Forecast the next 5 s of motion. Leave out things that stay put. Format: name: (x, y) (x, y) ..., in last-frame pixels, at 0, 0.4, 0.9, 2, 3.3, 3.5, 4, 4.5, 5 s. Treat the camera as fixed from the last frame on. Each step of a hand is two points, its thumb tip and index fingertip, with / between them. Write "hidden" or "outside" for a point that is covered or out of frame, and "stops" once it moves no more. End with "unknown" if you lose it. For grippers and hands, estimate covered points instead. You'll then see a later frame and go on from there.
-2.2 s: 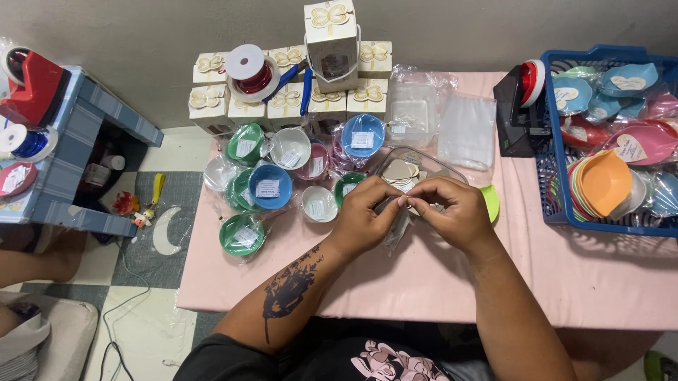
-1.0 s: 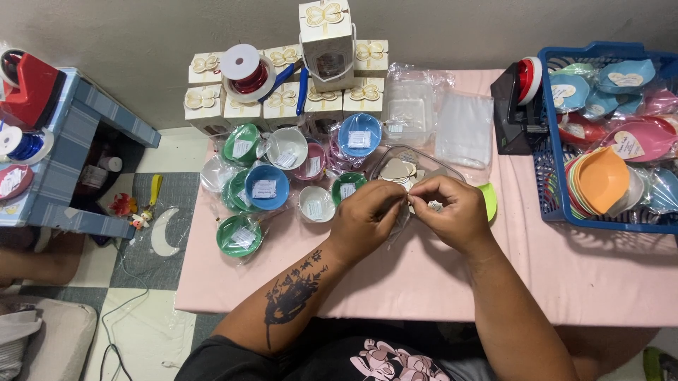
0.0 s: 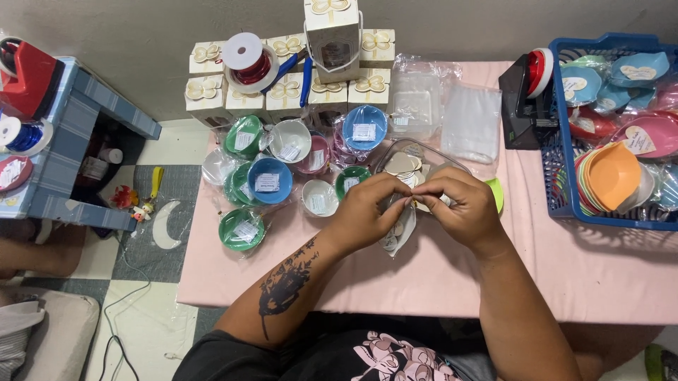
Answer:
white leaf-shaped dish in clear bag: (399, 228) (398, 230) (395, 231) (398, 230) (404, 207) (403, 208) (396, 227) stops
left hand: (405, 200)/(411, 197) (408, 197)/(410, 193) (407, 196)/(409, 190) (408, 197)/(410, 193) (401, 190)/(408, 192) (398, 188)/(407, 189) (406, 192)/(407, 183) (407, 191)/(411, 178) (408, 194)/(412, 179)
right hand: (414, 190)/(412, 190) (416, 197)/(418, 175) (417, 201)/(417, 173) (421, 194)/(416, 190) (412, 191)/(415, 194) (412, 189)/(413, 194) (413, 189)/(416, 194) (414, 188)/(415, 189) (416, 187)/(412, 189)

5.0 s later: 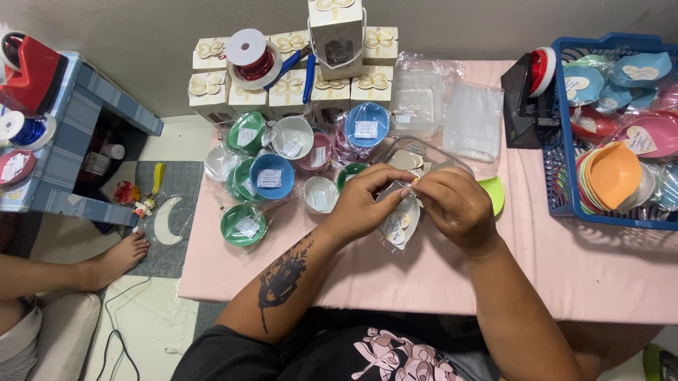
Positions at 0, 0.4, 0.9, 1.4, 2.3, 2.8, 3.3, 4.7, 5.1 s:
white leaf-shaped dish in clear bag: (399, 221) (402, 221) (402, 218) (402, 215) (397, 228) (391, 223) (388, 222) (401, 180) (401, 173)
left hand: (409, 191)/(414, 176) (410, 193)/(416, 178) (410, 192)/(413, 176) (412, 191)/(414, 176) (410, 201)/(408, 181) (406, 197)/(407, 180) (408, 204)/(413, 195) (342, 159)/(407, 167) (395, 170)/(404, 176)
right hand: (418, 184)/(414, 186) (417, 185)/(417, 183) (418, 182)/(422, 178) (422, 179)/(425, 179) (421, 191)/(420, 188) (423, 192)/(419, 190) (424, 200)/(422, 201) (438, 178)/(441, 175) (435, 180)/(440, 179)

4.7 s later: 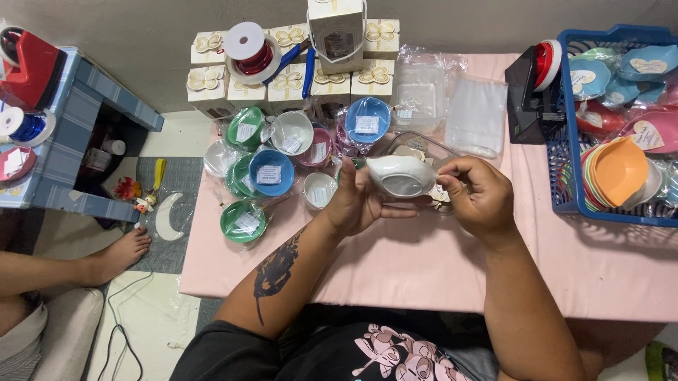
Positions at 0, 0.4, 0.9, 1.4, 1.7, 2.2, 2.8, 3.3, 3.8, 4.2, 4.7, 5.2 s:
white leaf-shaped dish in clear bag: (402, 176) (402, 169) (400, 168) (405, 170) (405, 172) (416, 172) (603, 100) (619, 115) stops
left hand: (342, 155)/(408, 163) (396, 166)/(405, 171) (386, 163)/(398, 165) (395, 168)/(402, 166) (403, 191)/(395, 162) (410, 197)/(412, 169) (414, 200)/(421, 180) (410, 203)/(422, 193) (411, 202)/(424, 199) stops
right hand: (440, 174)/(443, 171) (437, 176)/(442, 175) (436, 178)/(438, 167) (437, 176)/(439, 177) (451, 170)/(449, 168) (448, 166)/(454, 165) (656, 112)/(662, 113) (524, 161)/(516, 151) (476, 159)/(473, 147) (471, 151)/(473, 153) (477, 151)/(476, 154) (479, 153)/(478, 153)

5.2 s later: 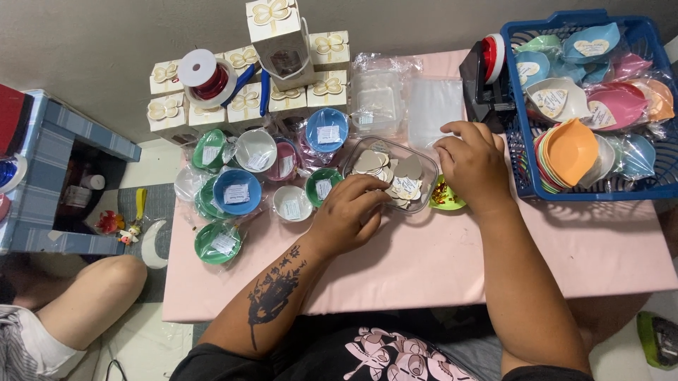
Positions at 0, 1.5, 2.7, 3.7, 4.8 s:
clear plastic bag: (435, 111) (383, 181) (353, 171) (376, 175) (373, 178)
left hand: (379, 204)/(389, 201) (361, 185)/(363, 179) (366, 178)/(356, 145) (373, 198)/(362, 149) (364, 178)/(378, 168)
right hand: (441, 148)/(441, 148) (402, 177)/(400, 182) (380, 193)/(386, 174) (427, 186)/(403, 149) (595, 125)/(605, 127)

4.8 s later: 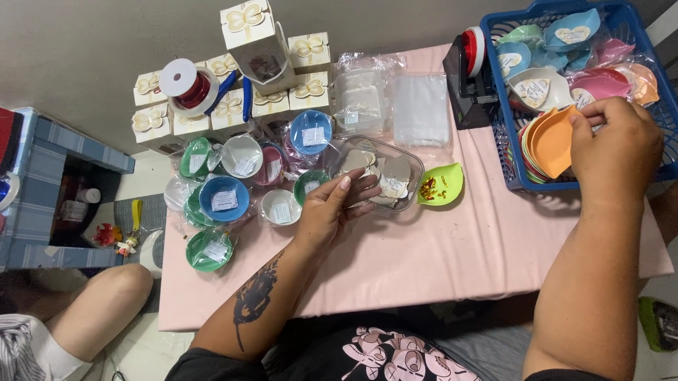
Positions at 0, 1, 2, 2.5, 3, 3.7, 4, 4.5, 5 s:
clear plastic bag: (358, 180) (355, 175) (369, 181) (376, 181) stops
orange leaf-shaped dish: (553, 141) (384, 174) (378, 184) (368, 191) (347, 190) stops
left hand: (348, 181)/(363, 170) (336, 178)/(340, 156) (357, 185)/(355, 168) (357, 185)/(357, 167) (343, 178)/(344, 161) (343, 181)/(345, 161) (341, 178)/(343, 159) (341, 177)/(351, 161) (342, 177)/(352, 160)
right hand: (577, 115)/(587, 117) (416, 163)/(424, 165) (412, 159)/(408, 157) (409, 162)/(410, 164) (430, 153)/(413, 151) (407, 176)/(402, 168) (409, 166)/(404, 159) (411, 172)/(408, 163) (420, 171)/(408, 160)

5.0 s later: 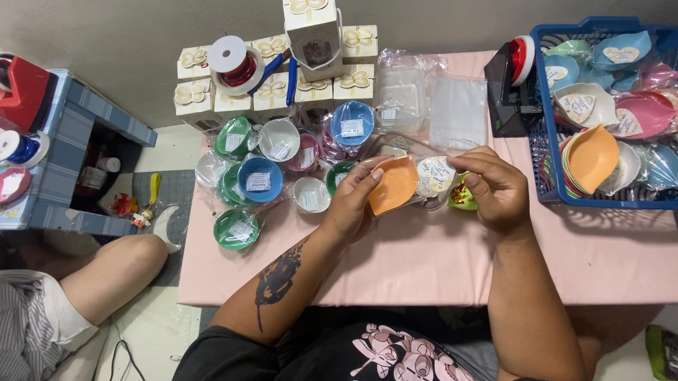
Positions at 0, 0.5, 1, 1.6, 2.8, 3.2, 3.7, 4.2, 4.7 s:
clear plastic bag: (413, 178) (412, 182) (414, 181) (417, 182) (412, 190) (412, 192) (410, 194) (406, 204) (404, 209)
orange leaf-shaped dish: (393, 184) (397, 186) (401, 185) (403, 186) (391, 197) (391, 199) (396, 198) (396, 208) (392, 209)
heart-shaped paper tag: (435, 174) (426, 172) (401, 191) (401, 193) (384, 209) (385, 210) (388, 215) (391, 220) (386, 221)
left hand: (379, 170)/(389, 155) (379, 174)/(392, 159) (385, 177)/(394, 160) (404, 195)/(389, 153) (405, 206)/(398, 174) (409, 206)/(401, 173) (404, 204)/(401, 174) (410, 222)/(407, 190) (407, 225)/(410, 200)
right hand: (464, 171)/(451, 160) (451, 183)/(453, 147) (443, 183)/(457, 149) (440, 176)/(445, 156) (424, 191)/(437, 167) (426, 192)/(427, 171) (416, 199)/(417, 174) (411, 203)/(412, 196) (415, 219)/(413, 202)

